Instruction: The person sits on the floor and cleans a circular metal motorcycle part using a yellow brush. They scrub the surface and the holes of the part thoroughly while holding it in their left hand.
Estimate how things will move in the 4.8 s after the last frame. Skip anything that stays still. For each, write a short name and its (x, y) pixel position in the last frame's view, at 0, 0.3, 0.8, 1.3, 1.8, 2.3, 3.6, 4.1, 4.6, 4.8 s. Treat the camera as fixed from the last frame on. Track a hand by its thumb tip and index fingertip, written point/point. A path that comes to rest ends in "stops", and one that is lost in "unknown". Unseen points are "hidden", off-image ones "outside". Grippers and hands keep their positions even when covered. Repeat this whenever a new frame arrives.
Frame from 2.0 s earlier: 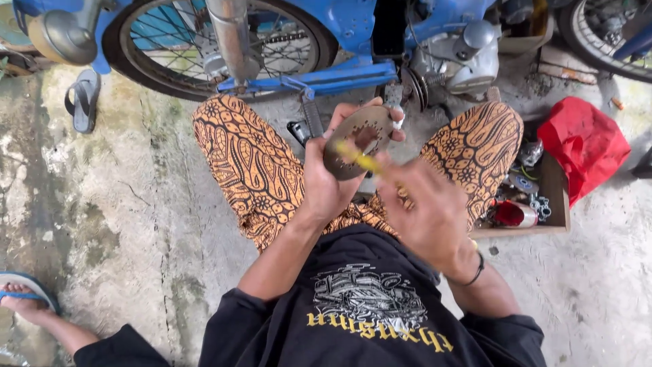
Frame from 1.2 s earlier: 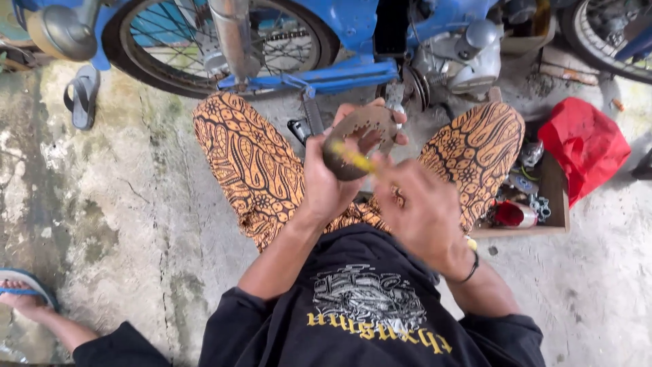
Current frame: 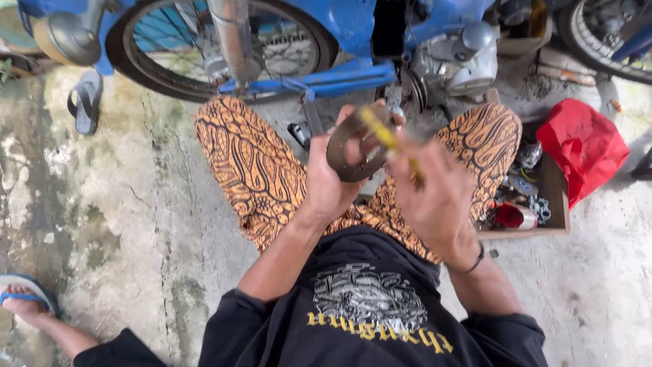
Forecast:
yellow wire brush: (392, 145) (381, 154) (395, 142) (388, 147) (379, 160) (380, 167) (372, 170) (368, 171) (362, 177) (376, 165)
left hand: (347, 127)/(379, 118) (340, 124)/(373, 116) (352, 127)/(371, 121) (331, 134)/(372, 111) stops
right hand: (388, 161)/(394, 152) (385, 168)/(388, 154) (389, 165)/(394, 160) (391, 171)/(386, 172) (387, 177)/(383, 170) (386, 177)/(386, 171) (384, 175)/(384, 176) (380, 179)/(382, 181) (378, 183)/(383, 192) (387, 175)/(392, 183)

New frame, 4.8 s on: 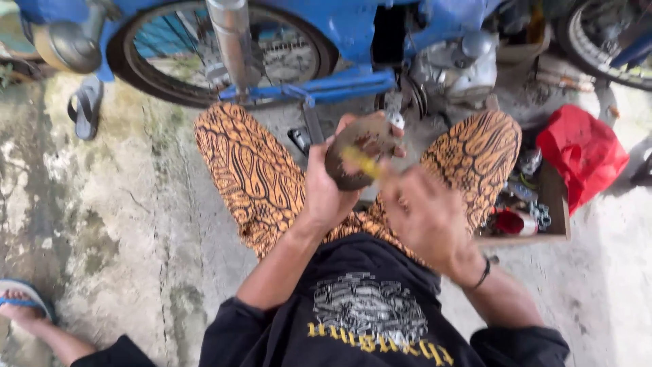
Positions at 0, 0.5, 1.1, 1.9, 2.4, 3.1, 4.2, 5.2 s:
circular metal clutch plate: (360, 152) (361, 154) (362, 155) (372, 158) (379, 139) (360, 145) (362, 157) (362, 158)
yellow wire brush: (378, 172) (385, 173) (395, 164) (417, 122) (435, 110) (426, 139) (384, 188) (398, 167)
left hand: (334, 140)/(372, 118) (341, 138)/(374, 129) (341, 133)/(375, 129) (343, 133)/(392, 126) (325, 128)/(386, 121) (324, 131)/(377, 106) (334, 147)/(384, 121) (333, 147)/(378, 120)
right hand: (389, 182)/(394, 190) (394, 180)/(398, 186) (401, 183)/(400, 176) (399, 134)/(407, 127) (412, 128)/(407, 125) (429, 165)/(431, 138) (396, 202)/(395, 199) (407, 191)/(404, 192)

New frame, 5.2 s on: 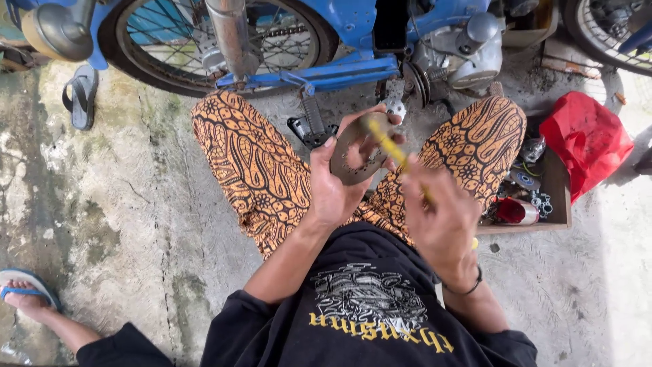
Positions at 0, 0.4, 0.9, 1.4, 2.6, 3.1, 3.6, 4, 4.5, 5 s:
yellow wire brush: (399, 158) (382, 175) (375, 179) (370, 182) (390, 144) (386, 155) (388, 150) (409, 139) (390, 158) (392, 161)
left hand: (332, 138)/(379, 109) (312, 131)/(383, 110) (304, 129)/(382, 109) (293, 133)/(378, 110) (301, 130)/(378, 126) (303, 135)/(385, 128) (298, 136)/(381, 124) (291, 144)/(383, 131) (295, 140)/(389, 129) (303, 142)/(392, 134)
right hand: (408, 183)/(404, 183) (399, 192)/(393, 187) (393, 192)/(385, 188) (393, 193)/(391, 204) (393, 154)/(414, 143) (384, 162)/(412, 149) (383, 153)/(413, 144) (393, 149)/(422, 141) (383, 163)/(417, 154) (390, 163)/(424, 155)

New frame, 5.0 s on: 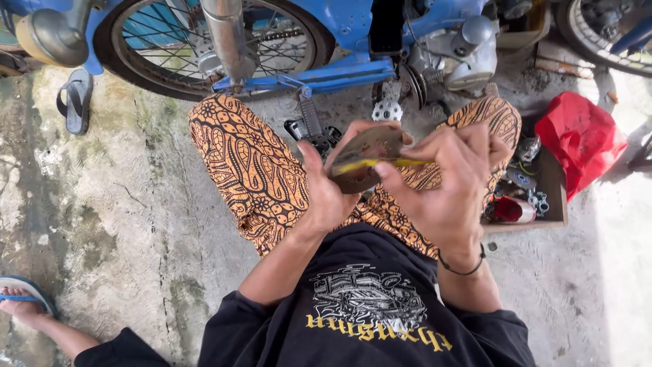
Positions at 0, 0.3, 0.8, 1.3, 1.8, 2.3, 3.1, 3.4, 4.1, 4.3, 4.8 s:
circular metal clutch plate: (367, 159) (366, 159) (365, 155) (362, 154) (360, 156) (357, 150) (356, 154) (357, 156) (360, 156) (362, 154) (361, 161)
yellow wire brush: (391, 162) (387, 161) (414, 146) (433, 136) (406, 152) (388, 154) (391, 159) (412, 142) (397, 156) (396, 158) (398, 161)
left hand: (303, 144)/(391, 135) (306, 145)/(391, 136) (335, 136)/(387, 130) (332, 135)/(378, 131) (328, 138)/(378, 128) (319, 137)/(366, 132) (282, 148)/(375, 133) (284, 149)/(383, 134) (287, 153)/(387, 128) (287, 153)/(389, 128) (287, 158)/(390, 134)
right hand: (389, 164)/(423, 155) (382, 165)/(415, 155) (400, 145)/(431, 147) (408, 142)/(436, 141) (385, 155)/(416, 152) (377, 153)/(406, 151) (375, 162)/(413, 155) (383, 158)/(416, 149) (379, 161)/(417, 151) stops

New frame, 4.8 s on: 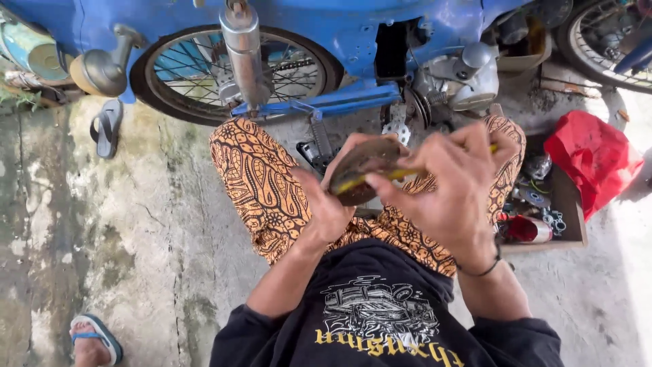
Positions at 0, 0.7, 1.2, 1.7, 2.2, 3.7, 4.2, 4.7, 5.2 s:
circular metal clutch plate: (366, 171) (366, 167) (362, 168) (365, 166) (360, 164) (372, 167) (371, 171) (381, 172) (385, 164)
yellow wire brush: (401, 172) (405, 165) (402, 165) (402, 166) (400, 167) (419, 160) (436, 150) (449, 145) (437, 150)
left hand: (298, 169)/(393, 147) (301, 168)/(390, 147) (299, 169)/(389, 142) (302, 165)/(390, 146) (302, 162)/(392, 143) (307, 155)/(403, 144) (314, 164)/(401, 153) (327, 164)/(411, 151) (328, 154)/(413, 144)
right hand: (381, 173)/(420, 167) (382, 165)/(420, 157) (383, 160)/(419, 155) (379, 164)/(421, 155) (376, 167)/(416, 156) (383, 163)/(429, 154) (397, 168)/(439, 154) (412, 163)/(448, 157) (405, 163)/(450, 148)

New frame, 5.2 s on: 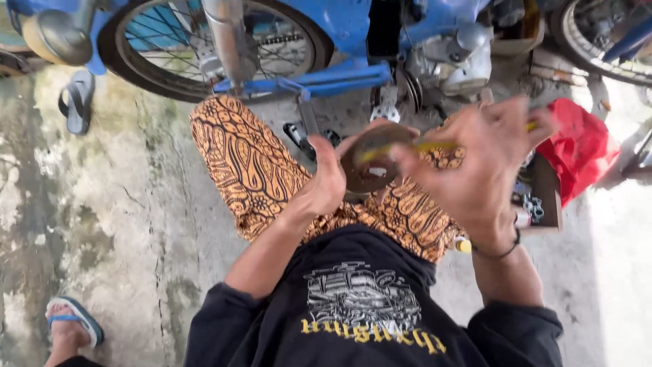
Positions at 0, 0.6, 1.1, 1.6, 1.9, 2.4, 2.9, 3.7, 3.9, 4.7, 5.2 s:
circular metal clutch plate: (377, 159) (373, 173) (385, 172) (389, 163) (385, 157) (367, 157) (369, 166) (378, 165) (379, 165) (373, 164) (373, 164)
yellow wire brush: (430, 146) (436, 152) (429, 161) (429, 150) (424, 141) (418, 150) (433, 150) (437, 157) (406, 174) (395, 176) (427, 160)
left hand: (319, 147)/(405, 139) (321, 155)/(410, 156) (329, 153)/(417, 154) (310, 129)/(409, 129) (319, 135)/(394, 131) (337, 143)/(389, 121) (313, 147)/(397, 138) (314, 151)/(403, 138) (314, 150)/(404, 137) (309, 153)/(399, 136) (318, 150)/(394, 138)
right hand: (397, 159)/(442, 144) (396, 168)/(436, 158) (405, 170)/(428, 159) (416, 144)/(422, 142) (420, 129)/(414, 137) (395, 144)/(416, 148) (403, 153)/(432, 155) (401, 162)/(430, 164) (389, 168)/(416, 168) (381, 172)/(413, 171) (404, 157)/(430, 162)

